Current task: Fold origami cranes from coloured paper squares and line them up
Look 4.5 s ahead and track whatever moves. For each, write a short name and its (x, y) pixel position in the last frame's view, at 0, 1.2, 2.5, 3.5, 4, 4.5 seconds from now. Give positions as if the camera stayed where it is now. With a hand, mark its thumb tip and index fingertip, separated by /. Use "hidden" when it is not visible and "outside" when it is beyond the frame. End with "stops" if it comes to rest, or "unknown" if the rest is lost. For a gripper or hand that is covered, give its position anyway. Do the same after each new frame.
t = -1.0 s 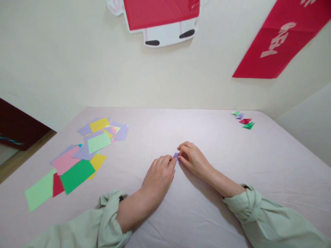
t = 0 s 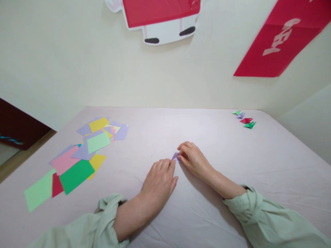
left hand: (174, 177)/(176, 162) (180, 178)/(179, 161) (175, 177)/(175, 164) (170, 156)/(176, 154) (171, 157)/(175, 156) (171, 157)/(173, 155)
right hand: (180, 156)/(181, 158) (183, 154)/(181, 156) (188, 164)/(182, 163) (185, 163)/(177, 156) stops

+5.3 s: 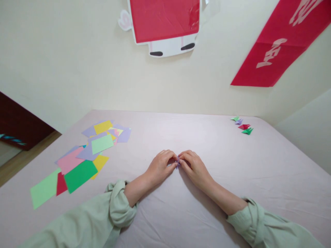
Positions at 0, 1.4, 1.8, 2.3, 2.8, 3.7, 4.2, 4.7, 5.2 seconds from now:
folded lavender origami paper: (178, 163) (178, 158) (177, 159) (177, 157) (175, 155) (177, 158) (178, 158) (179, 160) (178, 160)
left hand: (177, 163)/(178, 163) (176, 160)/(178, 156) (177, 161)/(179, 160) (173, 152)/(168, 155) (173, 150)/(167, 153) (174, 151)/(172, 155) (179, 158)/(175, 156) (179, 161)/(176, 157) (178, 161)/(176, 157)
right hand: (181, 160)/(178, 162) (182, 161)/(179, 151) (183, 161)/(179, 152) (187, 157)/(183, 151) (183, 163)/(177, 155) (180, 165)/(178, 159) (181, 163)/(178, 158) (183, 161)/(178, 161) (184, 161)/(182, 165)

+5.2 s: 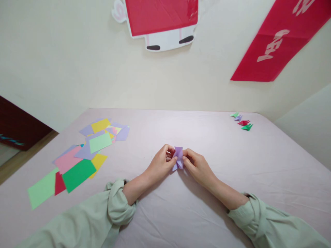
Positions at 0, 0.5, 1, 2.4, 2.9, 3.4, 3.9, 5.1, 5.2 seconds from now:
folded lavender origami paper: (178, 158) (178, 156) (176, 154) (174, 154) (175, 153) (181, 148) (178, 151) (181, 151) (181, 152)
left hand: (177, 158)/(175, 154) (175, 155)/(173, 155) (178, 154)/(175, 154) (181, 159)/(178, 161) (180, 154)/(176, 158) (177, 156)/(176, 147) (177, 158)/(180, 159) (172, 155)/(177, 154) (173, 156)/(178, 155)
right hand: (183, 158)/(182, 162) (183, 155)/(185, 157) (183, 154)/(181, 156) (183, 158)/(179, 159) (185, 160)/(182, 161) (187, 153)/(188, 155) (184, 156)/(182, 158) (186, 155)/(186, 155) (186, 155)/(186, 157)

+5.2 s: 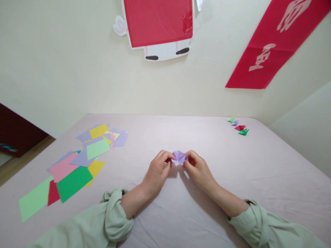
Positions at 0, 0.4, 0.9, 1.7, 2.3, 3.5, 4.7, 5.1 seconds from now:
folded lavender origami paper: (179, 158) (178, 161) (176, 162) (177, 164) (176, 167) (177, 168) (175, 164) (175, 163)
left hand: (171, 162)/(176, 161) (174, 164)/(174, 158) (176, 162)/(177, 166) (176, 163)/(176, 169) (176, 162)/(175, 168) (177, 166)/(176, 167) (176, 166)/(176, 165) (176, 163)/(176, 162)
right hand: (184, 161)/(184, 163) (181, 164)/(180, 165) (180, 165)/(178, 168) (179, 165)/(178, 168) (179, 166)/(178, 168) (178, 166)/(179, 170) (179, 164)/(177, 160) (178, 164)/(180, 166)

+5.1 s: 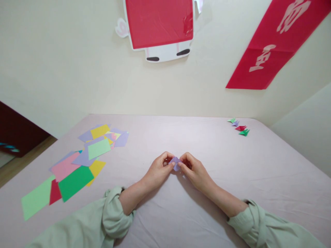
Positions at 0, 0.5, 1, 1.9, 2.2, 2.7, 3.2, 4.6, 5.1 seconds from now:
folded lavender origami paper: (175, 163) (175, 161) (175, 161) (175, 155) (177, 157) (175, 157) (176, 159) (176, 163) (178, 162)

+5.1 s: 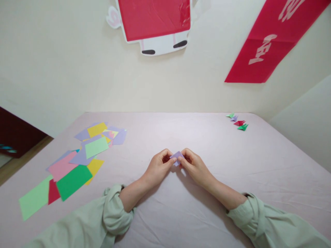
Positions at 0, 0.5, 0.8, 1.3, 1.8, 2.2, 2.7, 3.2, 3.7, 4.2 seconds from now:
right hand: (179, 157)/(181, 162) (177, 161)/(182, 170) (179, 161)/(178, 160) (182, 158)/(180, 159) (179, 159)/(180, 158) (180, 160)/(179, 161) (179, 160)/(180, 159) (178, 162)/(179, 164) (178, 159)/(180, 158) (178, 158)/(178, 164)

